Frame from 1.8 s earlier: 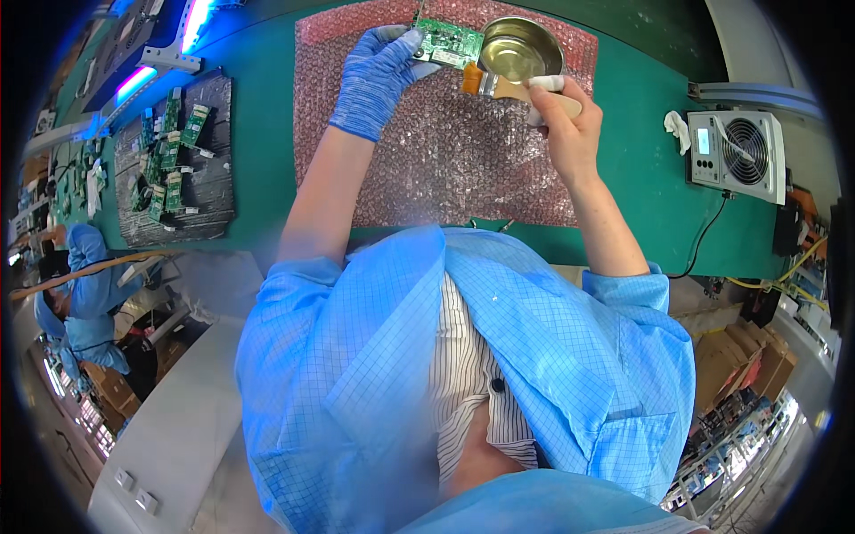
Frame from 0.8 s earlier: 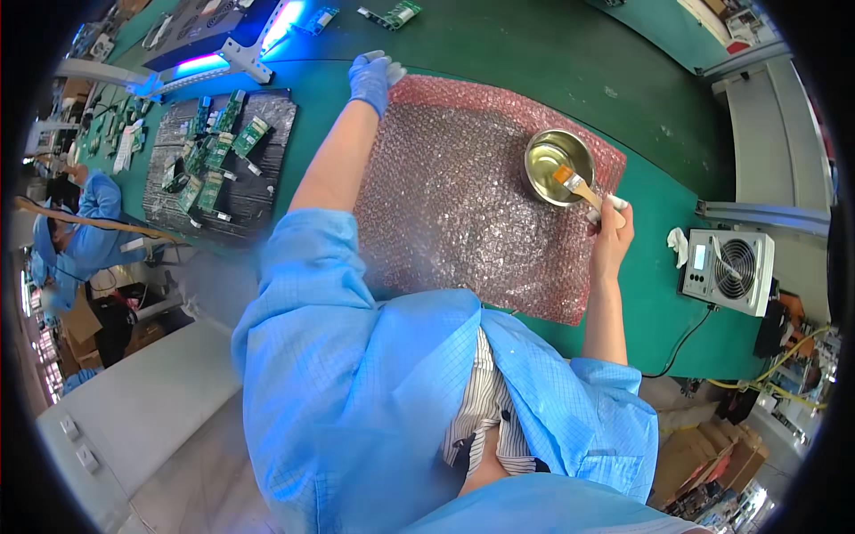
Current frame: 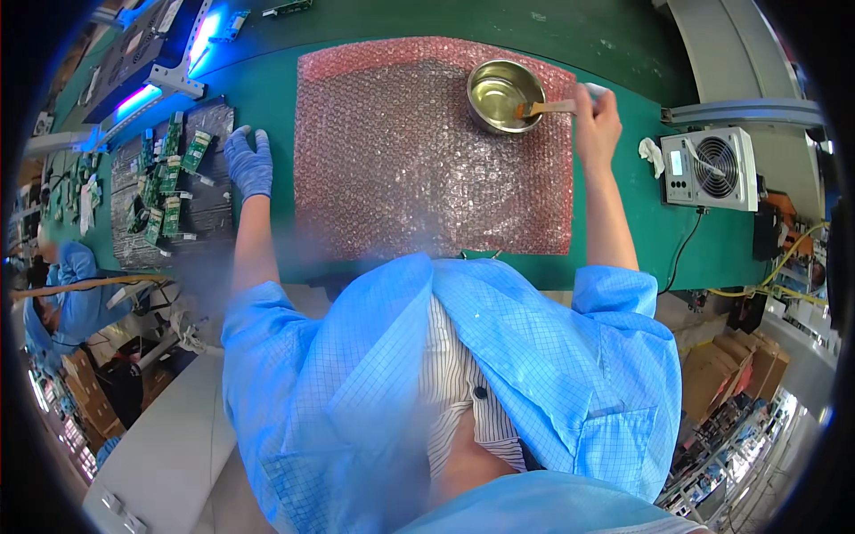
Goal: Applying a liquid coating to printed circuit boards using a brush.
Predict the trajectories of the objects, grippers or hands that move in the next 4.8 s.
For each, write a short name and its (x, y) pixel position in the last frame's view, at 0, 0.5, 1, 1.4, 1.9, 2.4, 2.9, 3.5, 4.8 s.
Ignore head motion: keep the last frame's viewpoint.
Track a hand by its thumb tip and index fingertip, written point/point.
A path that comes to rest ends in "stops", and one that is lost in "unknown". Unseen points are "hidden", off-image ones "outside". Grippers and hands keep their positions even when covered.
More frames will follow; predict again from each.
left hand: (257, 132)/(242, 129) (265, 130)/(256, 131) (264, 129)/(255, 127) (263, 129)/(254, 126) (259, 128)/(247, 127) (255, 123)/(242, 124) (254, 124)/(242, 125) (251, 126)/(237, 128) (243, 120)/(227, 122)
right hand: (578, 87)/(584, 91) (617, 156)/(624, 161) (613, 158)/(627, 155) stops

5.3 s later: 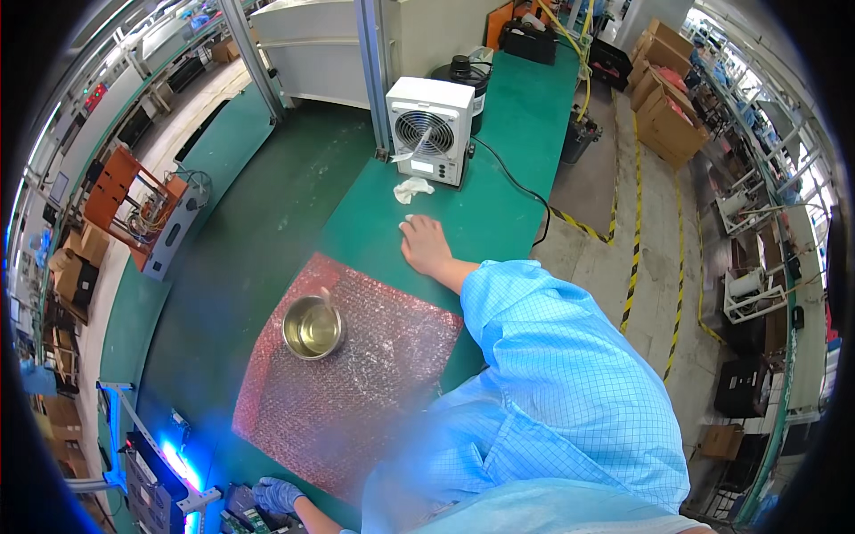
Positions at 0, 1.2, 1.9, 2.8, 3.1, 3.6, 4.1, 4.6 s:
black plastic-wrapped tray: (248, 514) (248, 514) (248, 514) (248, 514) (248, 514) (248, 514) outside outside
pile of green circuit boards: (243, 522) (243, 522) (243, 522) (243, 522) (243, 522) (243, 522) (243, 522) outside
left hand: (260, 481)/(255, 490) (262, 481)/(259, 489) (265, 477)/(264, 484) (265, 473)/(258, 478) (271, 472)/(265, 485) (285, 517)/(283, 509) (296, 526)/(294, 519) outside/(300, 529)
right hand: (405, 239)/(403, 226) (407, 239)/(405, 225) (409, 227)/(409, 214) (405, 213)/(410, 200) stops

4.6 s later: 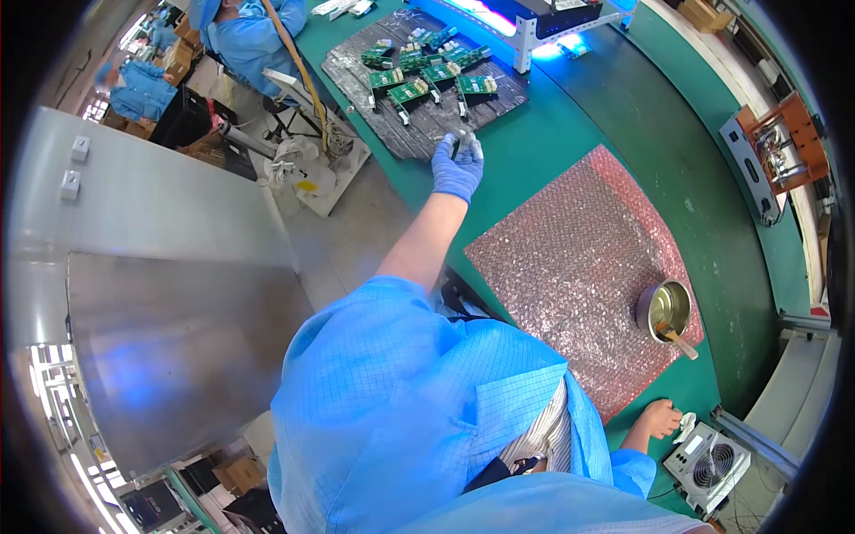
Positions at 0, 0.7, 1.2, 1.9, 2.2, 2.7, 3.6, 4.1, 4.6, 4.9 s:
black plastic-wrapped tray: (425, 85) (419, 78) (406, 70) (412, 89) (422, 99) stops
pile of green circuit boards: (425, 68) (413, 62) (383, 24) stops
left hand: (447, 136)/(455, 138) (403, 115)/(412, 115) (388, 95)/(401, 92) (407, 130)/(417, 130) (436, 152)/(449, 162) (544, 135)/(535, 124) (534, 141)/(533, 131) stops

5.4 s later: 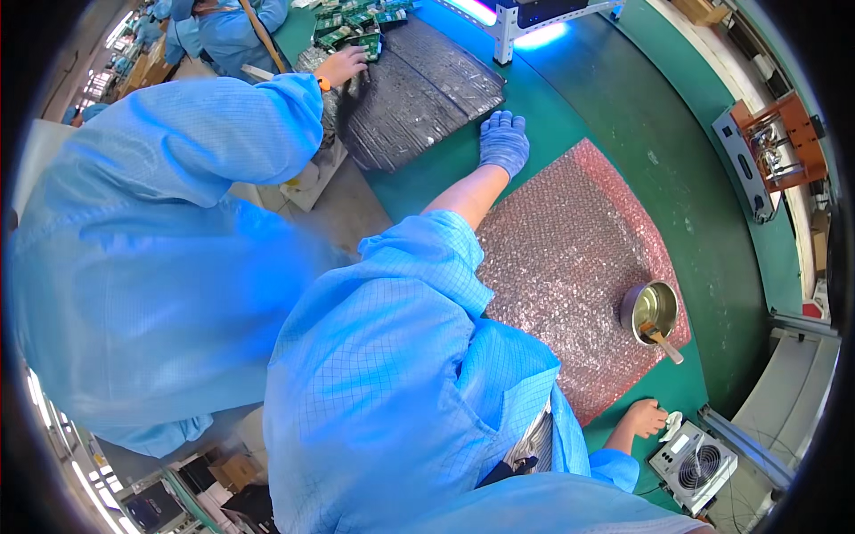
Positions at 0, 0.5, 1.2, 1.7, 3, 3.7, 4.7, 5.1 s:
left hand: (521, 132)/(517, 120) (522, 133)/(517, 119) (522, 134)/(519, 119) (522, 135)/(518, 119) (515, 129)/(512, 117) (518, 121)/(507, 112) (514, 116)/(499, 108) (515, 116)/(501, 107)
right hand: (656, 405)/(661, 412) (657, 405)/(661, 414) (656, 406)/(660, 413) (656, 406)/(660, 412) (661, 399)/(666, 405) (641, 399)/(647, 404) (621, 436)/(630, 438) (619, 442)/(630, 458)

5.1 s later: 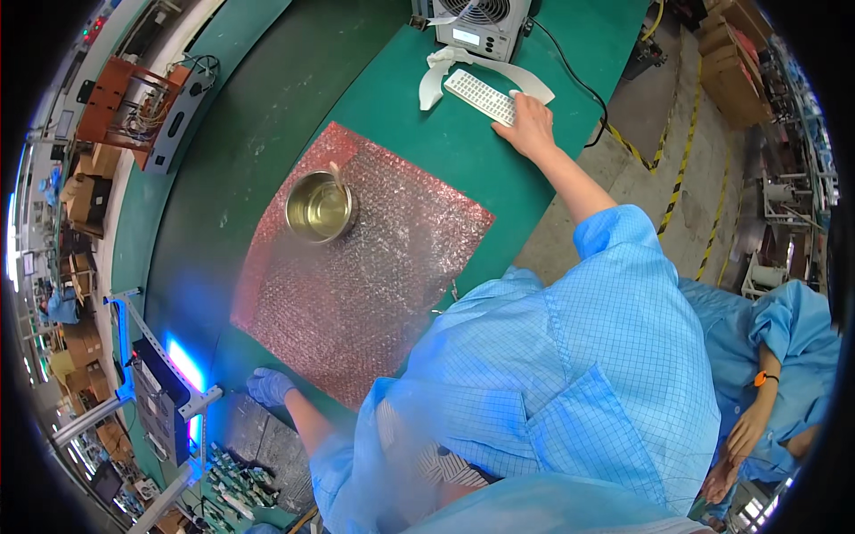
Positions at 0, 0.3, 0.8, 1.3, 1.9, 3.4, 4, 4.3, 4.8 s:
white strip of printed labels: (486, 100) (482, 100) (480, 96) (477, 96) (470, 96) (463, 93) (413, 189) (401, 203) (390, 193)
blank white backing paper piece: hidden hidden hidden hidden hidden (518, 135) (464, 233) (455, 253) (429, 267)
left hand: (254, 370)/(254, 379) (244, 356)/(233, 362) (236, 299)/(230, 300) (256, 324)/(247, 327) (255, 323)/(247, 328) (225, 318)/(212, 320) (356, 222)/(347, 195) (396, 227)/(395, 207) (398, 224)/(381, 202)
right hand: (501, 120)/(514, 93) (500, 124)/(508, 97) (492, 118)/(505, 101) (495, 97)/(490, 102) (493, 113)/(495, 104) (488, 94)/(484, 87) (440, 149)/(422, 142) (422, 158)/(401, 152) (398, 154)/(393, 143)

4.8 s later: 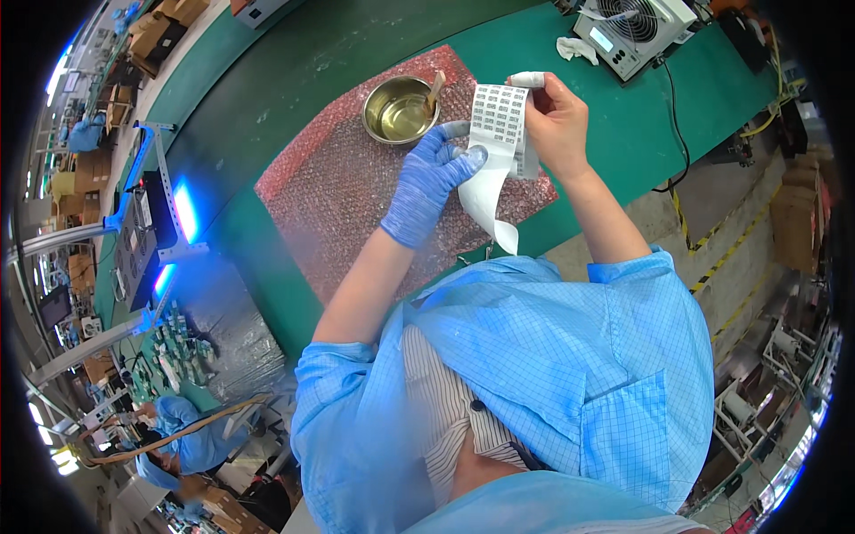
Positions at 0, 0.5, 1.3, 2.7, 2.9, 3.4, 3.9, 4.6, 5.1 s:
white strip of printed labels: (497, 117) (486, 121) (499, 121) (506, 176) (526, 176) (539, 179) (546, 176) (563, 184) (501, 144)
blank white backing paper piece: (488, 207) (485, 198) (496, 180) (516, 227) (534, 235) (553, 243) (560, 241) (569, 242) (612, 201)
left hand: (481, 153)/(469, 130) (476, 150)/(476, 139) (492, 158)/(473, 143) (485, 142)/(480, 152) (507, 141)/(503, 151) (520, 148)/(518, 154) (522, 145)/(522, 149) (539, 162)/(539, 162) (456, 114)/(461, 119)
right hand: (511, 94)/(512, 81) (511, 101)/(494, 86) (507, 113)/(505, 97) (529, 205)/(539, 189) (540, 210)/(541, 198) (563, 199)/(553, 188) (584, 196)/(567, 190) (595, 201)/(582, 199) (632, 173)/(621, 164)

